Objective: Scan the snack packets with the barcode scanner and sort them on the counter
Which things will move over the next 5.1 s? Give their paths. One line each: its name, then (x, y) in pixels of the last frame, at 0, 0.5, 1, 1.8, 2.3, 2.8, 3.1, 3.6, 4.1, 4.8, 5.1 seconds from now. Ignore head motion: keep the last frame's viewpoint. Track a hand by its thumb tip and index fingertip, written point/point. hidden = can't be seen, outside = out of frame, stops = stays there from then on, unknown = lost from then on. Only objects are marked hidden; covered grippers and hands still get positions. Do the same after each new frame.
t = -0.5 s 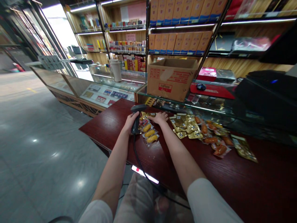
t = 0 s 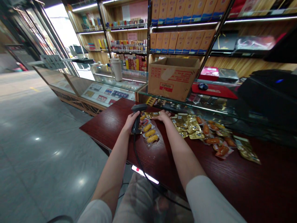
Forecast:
black barcode scanner: (137, 115) (139, 116) (144, 118) (139, 114) (138, 113) (136, 113) (135, 113) (138, 113) (145, 116) (148, 123) (148, 119)
gold foil snack packet: (153, 115) (159, 114) (163, 113) (183, 117) (185, 118) (185, 118) (185, 118) (185, 118) (185, 118) hidden hidden
small dark red snack packet: (145, 122) (145, 122) (145, 122) (145, 122) (145, 122) (145, 122) (145, 122) (157, 117) (166, 115) (177, 115) (177, 115)
bunch of gold foil packets: (183, 126) (183, 126) (183, 126) (183, 126) (186, 130) (192, 134) (195, 133) stops
left hand: (140, 111)/(141, 115) (141, 111)/(141, 116) (146, 114)/(149, 119) (137, 108)/(144, 115) (137, 107)/(143, 115) unknown
right hand: (151, 119)/(161, 112) (159, 117)/(165, 109) (160, 116)/(161, 112) (182, 119)/(186, 112) (169, 123)/(171, 118) (173, 127)/(177, 124) (149, 120)/(154, 118) (155, 118)/(160, 116) (163, 115)/(166, 112) (175, 115)/(176, 112) (170, 121)/(174, 116)

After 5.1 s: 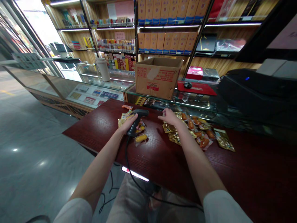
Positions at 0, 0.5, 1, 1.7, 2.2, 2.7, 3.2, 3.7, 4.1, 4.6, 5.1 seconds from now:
black barcode scanner: (137, 119) (134, 113) (139, 114) (142, 118) (131, 112) (131, 113) (134, 113) (142, 117) (143, 119) (125, 110) (125, 109)
yellow snack in clear wrapper: (141, 139) (147, 128) (159, 113) (161, 114) (168, 114) (167, 117) hidden hidden hidden hidden hidden
yellow snack in clear wrapper: (141, 129) (141, 129) (141, 129) (141, 129) (141, 129) (144, 114) (153, 111) (160, 111) (161, 114) (162, 115) (162, 117)
yellow snack in clear wrapper: (136, 127) (136, 127) (136, 127) (136, 127) (136, 127) (136, 127) (136, 127) (136, 127) (136, 127) (136, 127) (143, 114)
left hand: (139, 113)/(142, 118) (133, 105)/(140, 111) (138, 109)/(145, 117) (144, 114)/(147, 122) (132, 106)/(137, 111) (134, 106)/(136, 110) (136, 107)/(140, 113) (143, 112)/(148, 118) (145, 114)/(148, 120) (125, 103)/(130, 109) (123, 103)/(131, 110)
right hand: (159, 119)/(162, 114) (145, 127)/(148, 124) (160, 112)/(160, 114) (159, 112)/(162, 113) (171, 113)/(170, 112) (145, 116)/(148, 112) (156, 112)/(158, 110) (160, 112)/(165, 110) (160, 111)/(163, 107) (155, 114)/(157, 111) (144, 115)/(143, 113)

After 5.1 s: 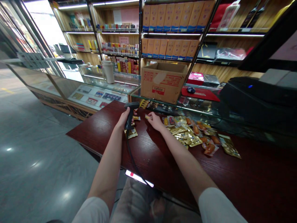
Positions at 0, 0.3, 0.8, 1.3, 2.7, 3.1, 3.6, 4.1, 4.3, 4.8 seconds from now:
black barcode scanner: (130, 112) (140, 116) (143, 118) (129, 113) (144, 118) (148, 121) (131, 113) (126, 112) (126, 112) (136, 113)
yellow snack in clear wrapper: (148, 117) (159, 115) (158, 116) (165, 120) hidden hidden hidden hidden hidden hidden
yellow snack in clear wrapper: (136, 118) (136, 118) (136, 118) (136, 118) (167, 113) (167, 117) (164, 118) (157, 117) stops
small orange-red snack packet: (132, 108) (132, 108) (132, 108) (132, 108) (132, 108) (132, 108) (133, 108) (134, 108) (133, 108) (154, 109)
left hand: (129, 106)/(136, 113) (141, 111)/(144, 118) (145, 115)/(146, 120) (129, 106)/(135, 113) (145, 113)/(148, 120) (150, 117)/(150, 123) (130, 106)/(136, 113) (124, 106)/(131, 112) (124, 106)/(130, 112) (134, 108)/(142, 116)
right hand: (149, 119)/(147, 116) (160, 117)/(161, 114) (158, 117)/(158, 115) (168, 118)/(165, 117) (162, 112)/(163, 113) (162, 111)/(163, 113) (162, 120)/(162, 118) (131, 109)/(136, 108) (131, 110)/(135, 109) (152, 111)/(153, 109)

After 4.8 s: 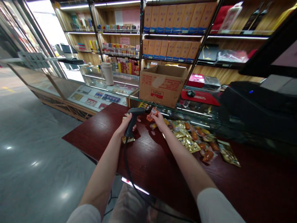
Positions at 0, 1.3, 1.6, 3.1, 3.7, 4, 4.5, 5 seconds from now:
black barcode scanner: (134, 117) hidden (116, 120) (122, 123) (117, 122) stops
small orange-red snack packet: (152, 114) hidden (163, 127) stops
small yellow snack packet: (131, 117) (131, 117) (130, 116) (136, 121) (149, 117) (154, 119) (164, 122) (164, 122)
right hand: (150, 115)/(151, 113) (145, 122)/(145, 118) (127, 117)/(133, 117) (135, 120)/(136, 117) (148, 118)/(148, 115) (157, 123)/(161, 120) (127, 125)/(134, 124) (131, 127)/(138, 123)

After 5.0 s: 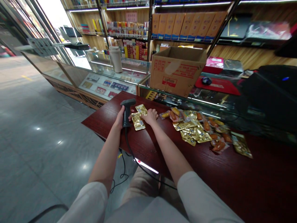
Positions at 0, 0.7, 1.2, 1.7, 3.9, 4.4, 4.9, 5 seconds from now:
black barcode scanner: (127, 110) (131, 111) (129, 110) (124, 109) (138, 116) (136, 113) (158, 116) (164, 117)
gold foil snack packet: (142, 110) (148, 106) (157, 103) (161, 112) hidden (165, 109) stops
gold foil snack packet: (138, 122) (138, 122) (138, 122) (138, 122) (157, 106) (173, 115) (170, 132) (170, 132)
left hand: (124, 103)/(135, 109) (130, 106)/(137, 111) (127, 104)/(136, 112) (120, 102)/(131, 108) (137, 111)/(143, 117) (136, 108)/(143, 114) (163, 113)/(158, 114) (169, 115)/(162, 115)
right hand: (141, 115)/(147, 112) (149, 112)/(150, 107) (159, 109)/(158, 104) (158, 108)/(161, 104) (160, 103)/(158, 103) (181, 111)/(182, 105) (161, 121)/(162, 115) (162, 124)/(164, 116)

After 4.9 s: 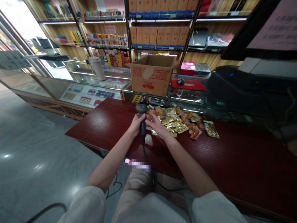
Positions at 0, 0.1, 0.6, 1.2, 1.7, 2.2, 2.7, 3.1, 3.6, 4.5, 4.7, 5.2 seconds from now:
black barcode scanner: (142, 116) (147, 116) (170, 116) (178, 117) (167, 122) (165, 122) (166, 122) (169, 120) (169, 120) (166, 120) (166, 120) (173, 118)
gold foil snack packet: (148, 109) (148, 109) (148, 109) (148, 109) (148, 109) (148, 109) (148, 109) (148, 109) (148, 109) (146, 116) (137, 113) (129, 113)
gold foil snack packet: (155, 129) (155, 129) (155, 129) (151, 119) (144, 113) (144, 114) (140, 117) (123, 114) stops
left hand: (146, 113)/(142, 114) (151, 114)/(146, 114) (150, 113)/(146, 111) (153, 121)/(151, 117) (143, 108)/(144, 110) (144, 109)/(144, 111) (143, 117)/(141, 114) (129, 114)/(129, 112) unknown
right hand: (145, 120)/(146, 114) (145, 122)/(147, 115) (170, 119)/(169, 116) (175, 118)/(176, 116) (164, 125)/(163, 122) (162, 126)/(163, 123) (163, 125)/(163, 122) (165, 123)/(165, 123) (165, 123)/(165, 122) (162, 124)/(163, 123) (162, 123)/(164, 123) (168, 120)/(169, 119)

